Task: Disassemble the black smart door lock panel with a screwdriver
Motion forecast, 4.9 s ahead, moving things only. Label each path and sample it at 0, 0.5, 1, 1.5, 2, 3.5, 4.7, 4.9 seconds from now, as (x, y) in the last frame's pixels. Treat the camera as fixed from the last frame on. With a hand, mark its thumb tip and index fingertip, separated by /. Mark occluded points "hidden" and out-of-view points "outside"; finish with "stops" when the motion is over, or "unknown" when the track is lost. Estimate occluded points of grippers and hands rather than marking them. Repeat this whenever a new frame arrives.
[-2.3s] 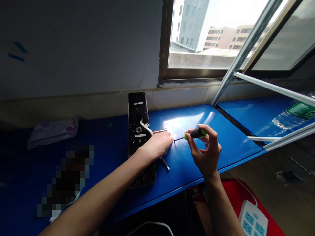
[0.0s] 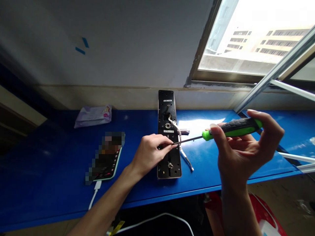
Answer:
green and black screwdriver: (225, 130) (214, 125) (184, 126) (170, 128) (167, 132) (166, 132) (171, 133) (169, 131)
left hand: (175, 146)/(174, 148) (172, 147)/(172, 148) (165, 153)/(165, 145) (161, 155)/(162, 145) stops
right hand: (208, 128)/(242, 112) (201, 127)/(231, 103) (175, 137)/(188, 108) (166, 136)/(165, 111) (177, 130)/(165, 111) (175, 132)/(166, 113) (169, 134)/(168, 119) (177, 129)/(167, 110)

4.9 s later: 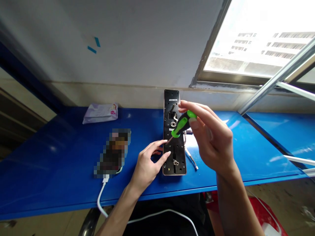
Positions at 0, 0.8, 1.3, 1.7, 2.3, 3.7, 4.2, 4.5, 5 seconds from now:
green and black screwdriver: (181, 125) (181, 126) (182, 128) (182, 128) (181, 125) (177, 130) (173, 139) (182, 136) (238, 125)
left hand: (168, 152)/(168, 142) (168, 152)/(168, 141) (169, 152)/(168, 141) (169, 153)/(167, 141) (169, 152)/(167, 141) (170, 153)/(168, 140) (171, 153)/(168, 140) (171, 156)/(169, 141) (192, 135)/(198, 130)
right hand: (188, 124)/(180, 105) (189, 126)/(179, 105) (178, 129)/(179, 114) (175, 129)/(178, 113) (188, 127)/(180, 104) (177, 137)/(170, 119) (178, 141)/(167, 131) (180, 143)/(179, 124) (226, 126)/(254, 109)

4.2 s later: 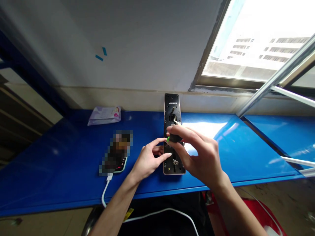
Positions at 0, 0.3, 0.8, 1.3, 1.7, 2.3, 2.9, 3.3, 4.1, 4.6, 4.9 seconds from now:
green and black screwdriver: (173, 138) (181, 135) (232, 126) (222, 132) (242, 130) (234, 128) (228, 126) (215, 101) (196, 87) (192, 100) (195, 108)
left hand: (172, 154)/(169, 141) (171, 156)/(170, 142) (191, 136)/(196, 132) (195, 139)/(201, 136) (193, 139)/(196, 132) (182, 141)/(184, 138) (182, 143)/(178, 144) (183, 135)/(180, 136) (160, 119)/(165, 115) (167, 130)/(172, 126) (172, 137)/(181, 136)
right hand: (177, 140)/(168, 131) (179, 142)/(177, 124) (222, 127)/(246, 112) (217, 133)/(229, 123) (227, 132)/(261, 116) (219, 131)/(255, 114) (214, 130)/(247, 109) (204, 114)/(223, 81) (189, 100)/(200, 67) (187, 112)/(191, 84) (189, 119)/(194, 94)

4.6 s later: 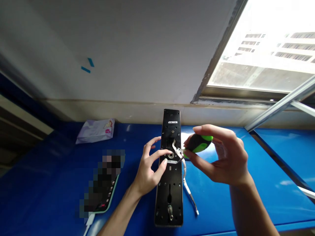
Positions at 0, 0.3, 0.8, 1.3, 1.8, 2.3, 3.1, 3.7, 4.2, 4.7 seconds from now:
green and black screwdriver: (195, 145) (198, 156) (195, 163) (195, 166) (198, 163) (206, 165) (204, 169) (202, 162) (203, 163) (203, 160)
left hand: (163, 159)/(170, 153) (169, 168)/(180, 169) (172, 170)/(180, 169) (175, 169)/(181, 167) (175, 169)/(179, 168) (177, 171)/(178, 166) stops
right hand: (187, 153)/(194, 129) (190, 162)/(198, 143) (187, 170)/(192, 152) (186, 173)/(192, 156) (198, 170)/(204, 150) (209, 167)/(216, 154) (204, 167)/(212, 157) (215, 162)/(212, 144) (204, 161)/(212, 148) (209, 156)/(210, 142)

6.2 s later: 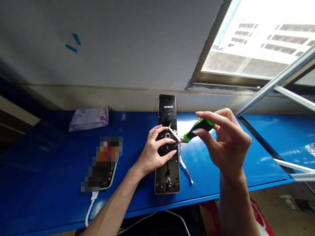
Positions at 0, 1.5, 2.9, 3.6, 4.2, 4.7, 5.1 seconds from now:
green and black screwdriver: (195, 130) (200, 135) (193, 154) (232, 150) (189, 138) (184, 138) (183, 142)
left hand: (173, 150)/(175, 144) (176, 153)/(174, 137) (176, 154)/(174, 139) (177, 154)/(174, 141) (177, 147)/(174, 137) (176, 144)/(174, 133) (167, 141)/(166, 133)
right hand: (195, 130)/(199, 113) (193, 139)/(203, 120) (186, 145)/(182, 131) (218, 139)/(250, 134) (187, 138)/(188, 136) (178, 137)/(180, 132) (180, 127)/(182, 124)

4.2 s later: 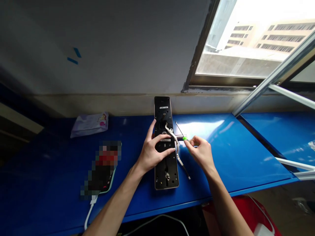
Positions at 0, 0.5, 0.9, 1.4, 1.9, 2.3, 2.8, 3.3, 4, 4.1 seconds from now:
green and black screwdriver: (186, 139) (181, 140) (180, 144) stops
left hand: (174, 149)/(170, 139) (173, 146)/(171, 135) (164, 143)/(163, 135) (153, 149)/(153, 155) (154, 152)/(156, 153) (157, 154)/(159, 142) (158, 159)/(163, 143) (158, 160)/(162, 143) (156, 156)/(162, 143) (155, 156)/(162, 144)
right hand: (184, 140)/(186, 137) (176, 139)/(178, 134) (177, 129)/(179, 126) (174, 138)/(174, 132) (174, 137)/(175, 133) (175, 136)/(175, 131) (176, 134)/(176, 128) (183, 130)/(180, 123) (177, 135)/(177, 130) (176, 137)/(176, 131)

